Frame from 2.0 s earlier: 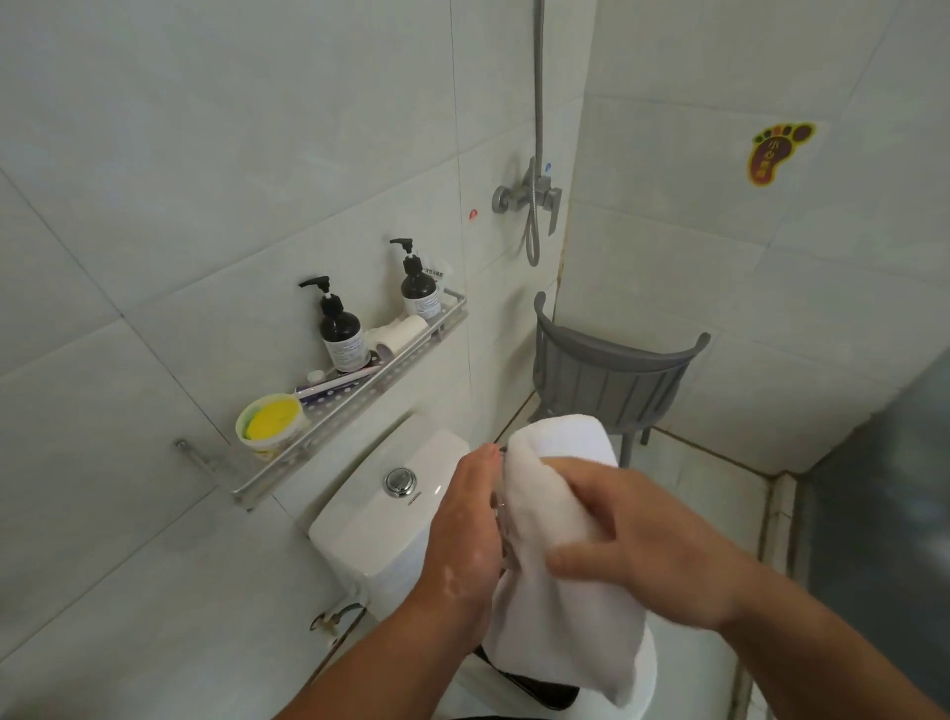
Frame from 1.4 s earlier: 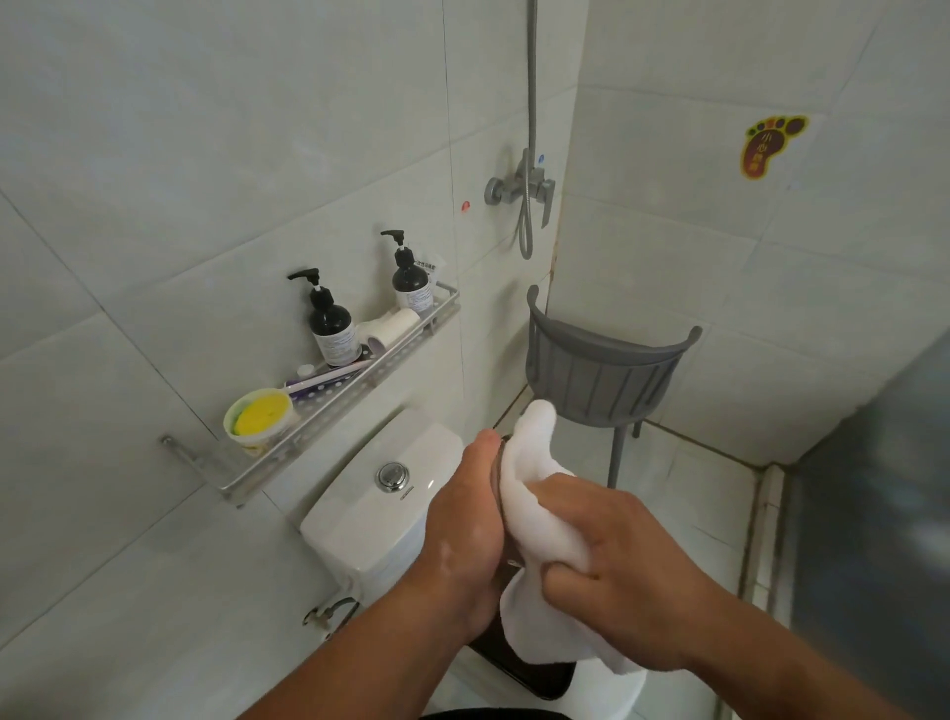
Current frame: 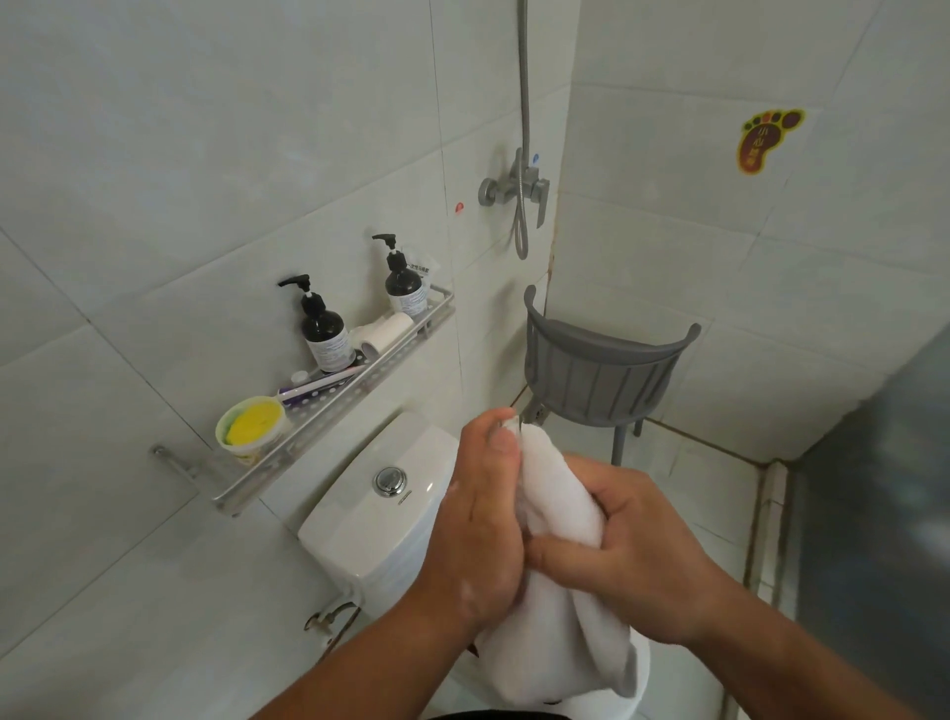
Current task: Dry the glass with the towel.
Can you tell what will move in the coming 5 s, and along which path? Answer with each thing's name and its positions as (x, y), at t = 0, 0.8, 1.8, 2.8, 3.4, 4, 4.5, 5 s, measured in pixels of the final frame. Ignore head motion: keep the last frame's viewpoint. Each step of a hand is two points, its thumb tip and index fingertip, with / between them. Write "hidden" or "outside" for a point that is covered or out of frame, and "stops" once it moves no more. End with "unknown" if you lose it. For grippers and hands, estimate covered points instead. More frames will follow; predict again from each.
white towel: (555, 586) (562, 562) (573, 551) (564, 556) (557, 509) (550, 486) (544, 498) (541, 477)
clear round glass dish: (520, 482) (529, 466) (530, 448) (604, 479) (592, 468) (567, 478) (547, 486) hidden
left hand: (501, 419)/(534, 412) (514, 427)/(533, 392) (562, 467)/(541, 401) (509, 459)/(498, 464) (512, 432)/(521, 421) (545, 415)/(540, 394) (558, 429)/(555, 439) (501, 384)/(512, 387)
right hand: (523, 543)/(523, 511) (530, 516)/(527, 489) (540, 462)/(524, 480) (649, 491)/(603, 485) (586, 468)/(582, 477) (537, 455)/(530, 469) (529, 505)/(521, 463) (550, 448)/(530, 401)

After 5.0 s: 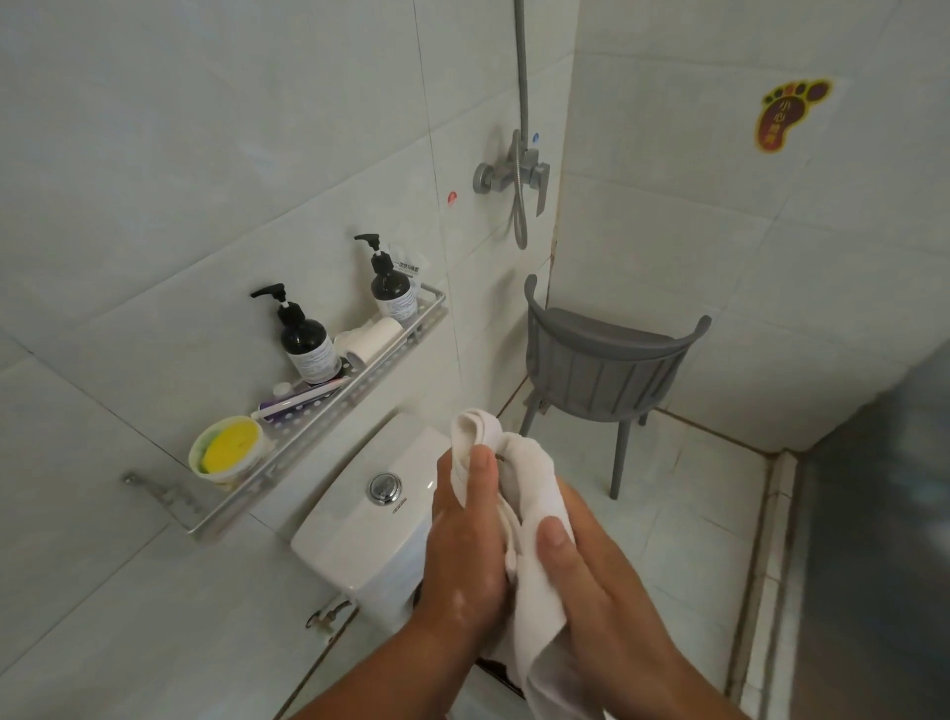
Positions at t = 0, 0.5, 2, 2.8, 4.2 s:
white towel: (527, 549) (553, 560) (535, 560) (561, 554) (578, 591)
left hand: (481, 443)/(499, 430) (538, 481)/(525, 420) (505, 410)/(513, 410) (535, 423)/(553, 414) (574, 533)/(557, 450)
right hand: (537, 521)/(517, 455) (568, 445)/(534, 474) (572, 472)/(535, 443) (591, 476)/(549, 462) (601, 451)/(565, 485)

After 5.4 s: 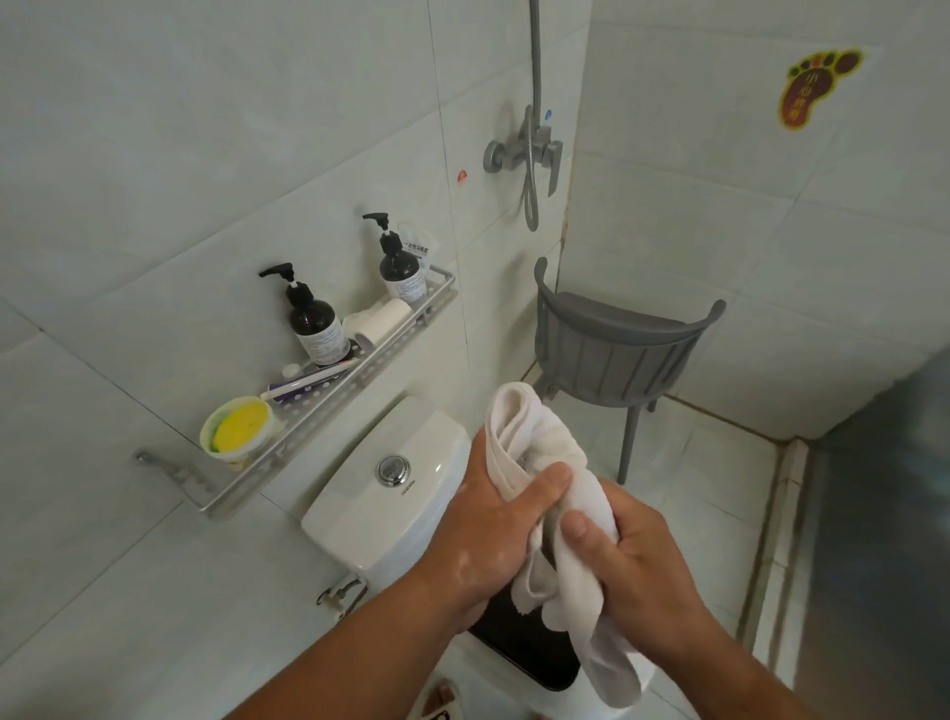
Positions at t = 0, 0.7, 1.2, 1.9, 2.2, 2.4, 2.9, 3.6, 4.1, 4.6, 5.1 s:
white towel: (555, 527) (555, 524) (498, 536) (475, 542) (474, 560) (478, 556) (479, 563) (492, 554) (503, 523) (496, 549) (493, 567)
clear round glass dish: hidden (525, 541) (511, 543) (529, 527) (541, 547) (542, 559) (558, 592) (550, 561) stops
left hand: (570, 465)/(526, 414) (499, 554)/(487, 472) (474, 548)/(462, 474) (468, 525)/(450, 490) (452, 552)/(440, 513) (471, 552)/(465, 518) (468, 566)/(473, 534) (503, 553)/(515, 527) (483, 540)/(485, 516) (473, 545)/(453, 516) (472, 572)/(469, 548)
right hand: (564, 508)/(545, 503) (579, 470)/(585, 458) (529, 525)/(528, 493) (553, 525)/(527, 545) (564, 557)/(540, 564) (549, 578)/(539, 584) (568, 605)/(558, 608) (520, 573)/(529, 527) (525, 526)/(521, 523) (512, 576)/(533, 521) (516, 579)/(518, 564)

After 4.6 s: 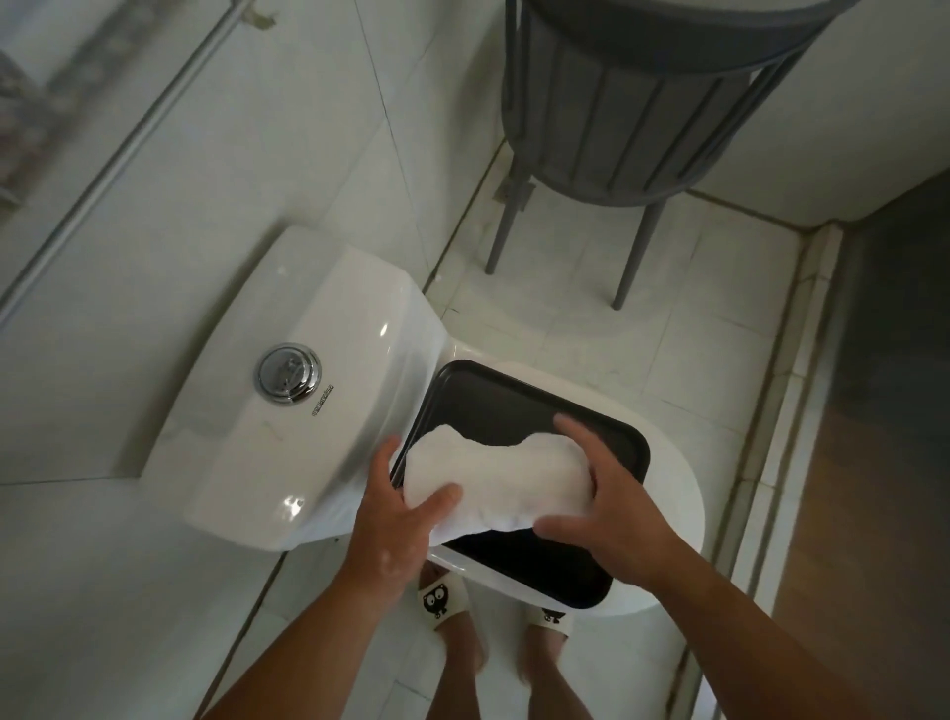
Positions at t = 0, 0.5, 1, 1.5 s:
white towel: (497, 482) (496, 509) (481, 504) (479, 470)
left hand: (458, 484)/(413, 435) (462, 525)/(451, 480) (441, 483)/(423, 425) (445, 452)/(434, 395)
right hand: (533, 526)/(554, 424) (537, 523)/(538, 497) (500, 524)/(553, 460) (512, 478)/(549, 438)

